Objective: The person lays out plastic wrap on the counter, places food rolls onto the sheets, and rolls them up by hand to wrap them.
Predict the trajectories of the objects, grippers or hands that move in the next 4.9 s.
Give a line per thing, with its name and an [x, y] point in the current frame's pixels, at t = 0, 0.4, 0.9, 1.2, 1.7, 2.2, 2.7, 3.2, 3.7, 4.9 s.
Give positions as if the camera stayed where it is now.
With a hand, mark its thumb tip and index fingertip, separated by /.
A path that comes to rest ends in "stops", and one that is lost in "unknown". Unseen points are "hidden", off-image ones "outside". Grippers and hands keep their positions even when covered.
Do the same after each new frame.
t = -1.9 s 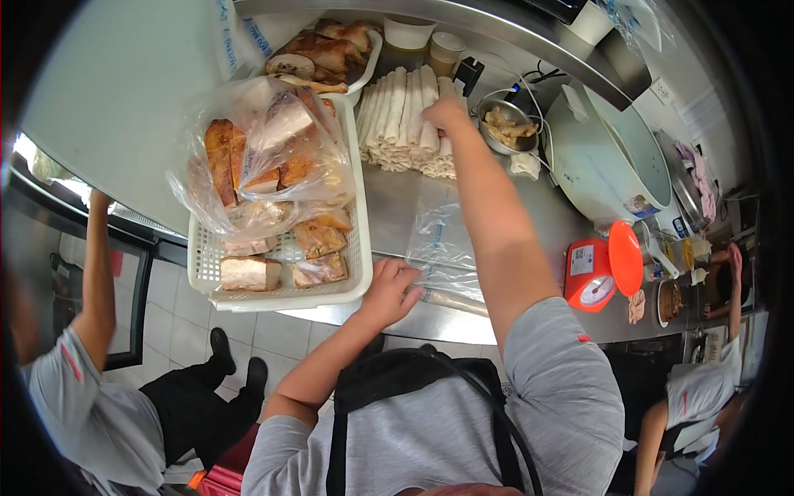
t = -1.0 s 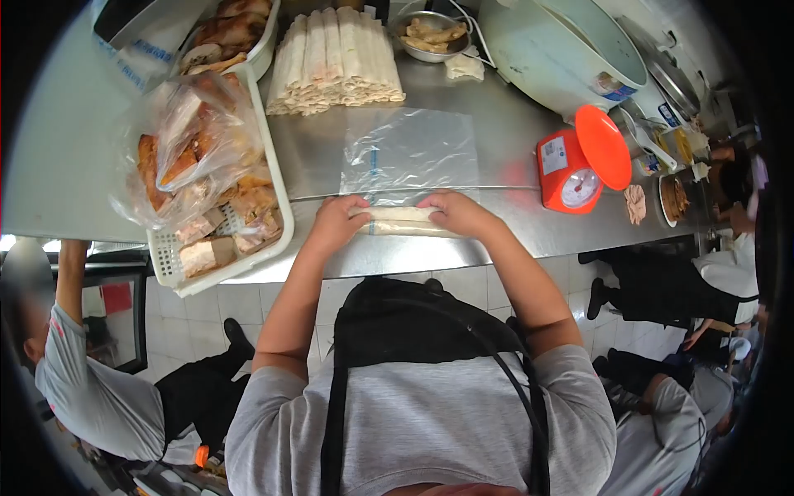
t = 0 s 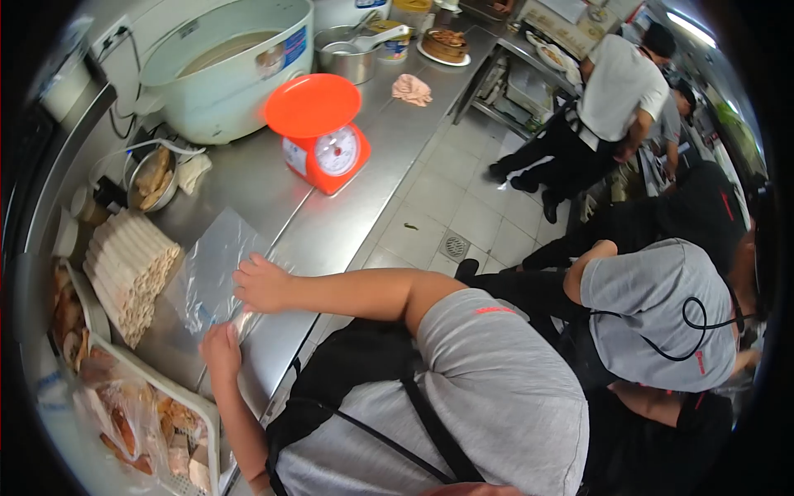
clear plastic sheet wrapping a bundle of rolls: [223, 273] [222, 276] [222, 289] [228, 299] [235, 308] [235, 308] [235, 308] [235, 308] [234, 306] [223, 298]
white food roll: hidden hidden hidden hidden [115, 246] [116, 244] [220, 316] [240, 317] [244, 317] hidden
left hand: [231, 328]/[231, 329] [228, 321]/[220, 314] [249, 330]/[230, 321] [261, 339]/[241, 330] [189, 399]/[195, 373] [180, 439]/[168, 413] [194, 346]/[198, 335] [224, 338]/[220, 331] [256, 338]/[236, 328] [216, 328]/[229, 318]
right hand: [252, 313]/[247, 299] [255, 323]/[242, 305] [263, 315]/[246, 290] [253, 316]/[243, 293] [120, 267]/[124, 242] [114, 247]/[117, 247] [230, 302]/[216, 305] [253, 295]/[245, 296] [269, 320]/[252, 303] [222, 292]/[226, 288]

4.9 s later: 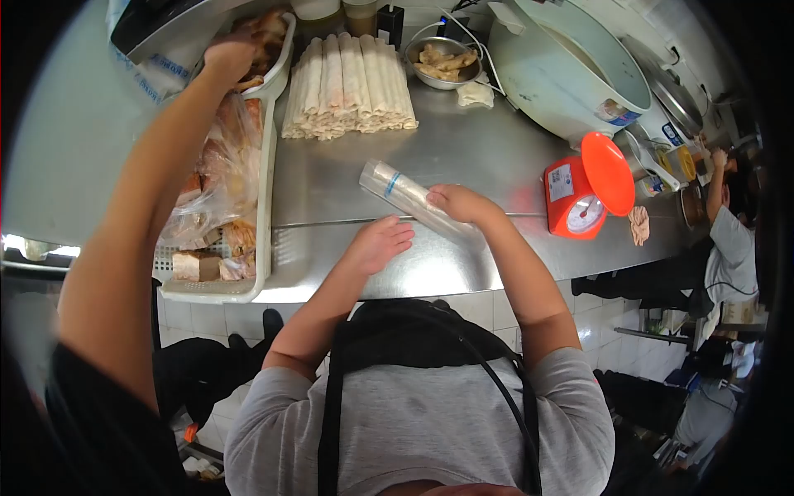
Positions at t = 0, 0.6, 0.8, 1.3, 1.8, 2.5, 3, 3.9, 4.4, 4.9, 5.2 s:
clear plastic sheet wrapping a bundle of rolls: [418, 202] [402, 218] [407, 212] [313, 231] [300, 243] [312, 261] [291, 238] [289, 222] stops
orange kitchen scale: [586, 188] [586, 188] [586, 188] [605, 192] [624, 190] stops
left hand: [393, 215]/[405, 219] [400, 206]/[413, 205] [411, 204]/[412, 196] [320, 223]/[310, 218] [305, 240]/[282, 234] [306, 284]/[316, 272] [291, 297]/[263, 279] [331, 301]/[311, 280] unknown
right hand: [428, 199]/[427, 198] [412, 221]/[412, 212] [443, 236]/[444, 221] [575, 197]/[574, 183] [598, 197]/[603, 180] [295, 214]/[295, 211] [274, 197]/[274, 192] unknown

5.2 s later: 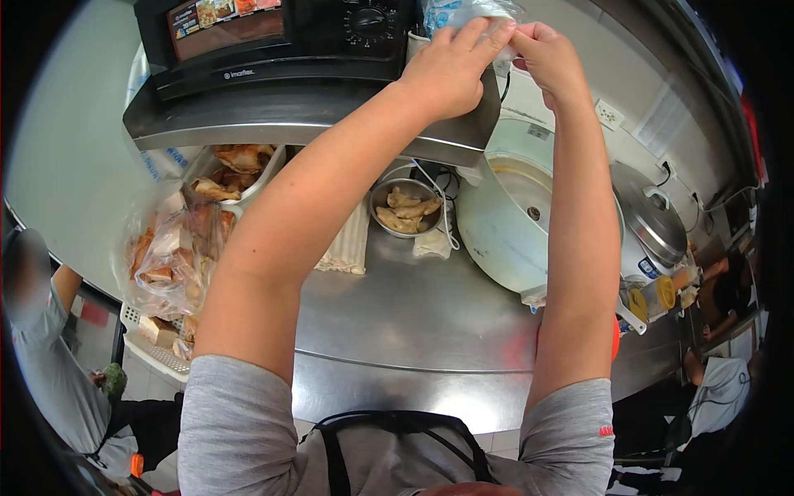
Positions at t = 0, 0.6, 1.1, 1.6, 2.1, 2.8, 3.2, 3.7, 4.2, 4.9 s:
pink cloth: [597, 376] [597, 376] [597, 376] [597, 376] [597, 376] [587, 384] [501, 334] [500, 360] [499, 385] [499, 385]
clear plastic sheet: hidden [506, 45] [531, 33] [535, 215] [409, 344] [273, 315] [255, 325] [220, 319] [338, 340] [362, 350]
left hand: [474, 69]/[513, 29] [469, 69]/[513, 35] [475, 51]/[475, 18] [456, 77]/[483, 31] [379, 392]/[395, 328] [274, 349]/[275, 338] [264, 365]/[263, 352] [234, 357]/[233, 342] [314, 375]/[326, 359] [328, 314]/[311, 285]
right hand: [507, 29]/[504, 35] [520, 31]/[515, 33] [588, 50]/[576, 45] [628, 253]/[626, 245] [497, 284]/[488, 283] [581, 389]/[587, 388] [496, 332]/[503, 325] [315, 437]/[306, 433] [415, 378]/[425, 354] [412, 372]/[416, 373]

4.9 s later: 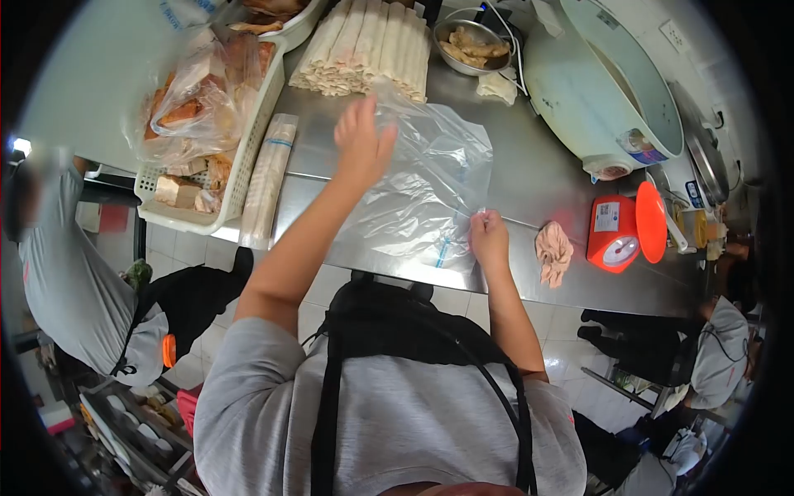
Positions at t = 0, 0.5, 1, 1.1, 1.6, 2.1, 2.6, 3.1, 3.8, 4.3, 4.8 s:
clear plastic sheet: [419, 186] [420, 180] [406, 150] [417, 136] [339, 211] [303, 300] [400, 221] [400, 194] [419, 204] [420, 207] [420, 191]
left hand: [395, 129]/[375, 97] [373, 237]/[369, 199] [494, 205]/[500, 189] [513, 146]/[507, 138] [298, 222]/[300, 214] [271, 311]/[261, 307] [354, 182]/[355, 191] [365, 137]/[365, 144] [387, 144]/[377, 137] [383, 140]/[360, 116] [374, 150]/[362, 138]
right hand: [474, 216]/[477, 218] [475, 225]/[481, 219] [510, 208]/[516, 188] [530, 221]/[558, 200] [377, 242]/[378, 219] [359, 301]/[360, 292] [485, 185]/[491, 171] [456, 182]/[473, 173] [497, 161]/[500, 147] [486, 172]/[505, 152] [480, 152]/[510, 127]

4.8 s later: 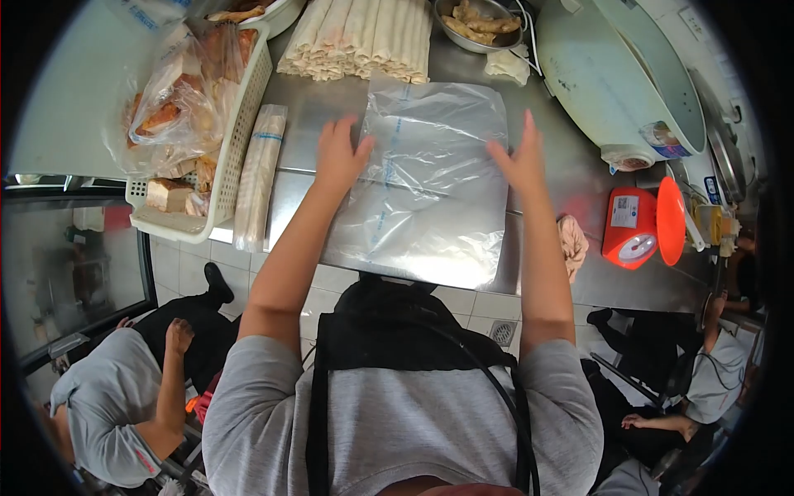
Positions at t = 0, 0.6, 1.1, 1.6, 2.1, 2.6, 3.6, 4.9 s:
white food roll: hidden hidden hidden outside [344, 11] [433, 186] [442, 239] [428, 268]
left hand: [371, 140]/[357, 127] [350, 243]/[336, 254] [341, 206]/[320, 192] [356, 10]/[330, 8] outside/[351, 3] [424, 195]/[450, 182] [409, 251]/[435, 226] [397, 283]/[405, 276]
right hand: [491, 140]/[524, 112] [479, 279]/[474, 267] [480, 298]/[494, 270] [510, 285]/[519, 261] [505, 271]/[521, 256] [491, 233]/[515, 204] [462, 260]/[472, 240] [455, 280]/[460, 262]

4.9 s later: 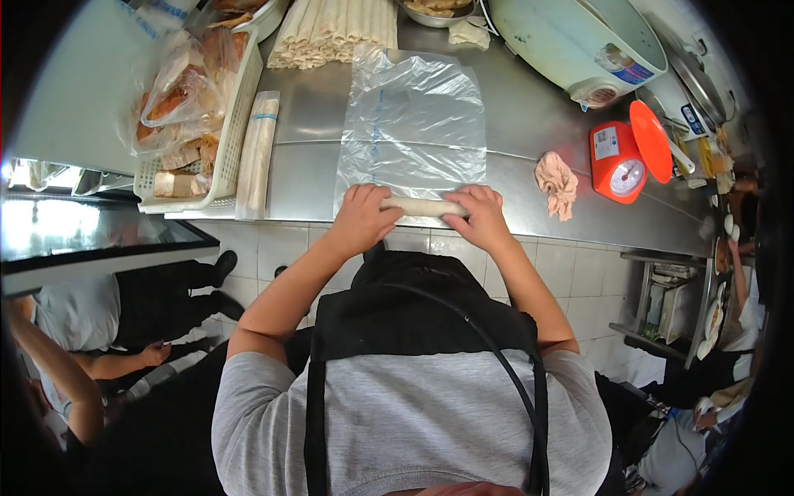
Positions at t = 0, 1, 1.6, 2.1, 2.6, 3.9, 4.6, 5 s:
clear plastic sheet: [412, 136] [415, 127] [417, 124] [415, 112] [415, 106] [416, 110] [413, 102] [409, 102]
white food roll: [419, 207] [414, 191] [427, 189] [412, 167] [403, 157] [414, 169] [407, 141] [405, 141]
white food roll: hidden hidden hidden hidden outside [414, 166] [408, 145] [406, 140]
left hand: [392, 226]/[398, 214] [418, 232]/[428, 224] [408, 200]/[412, 179] [377, 181]/[366, 166] [346, 1]/outside [393, 184]/[393, 163] [391, 167]/[398, 142] [374, 22]/[354, 10]
right hand: [448, 218]/[449, 198] [444, 194]/[443, 193] [450, 202]/[451, 186] [453, 184]/[456, 172] [456, 178]/[459, 168] [437, 190]/[434, 163] [427, 167]/[418, 141] unknown

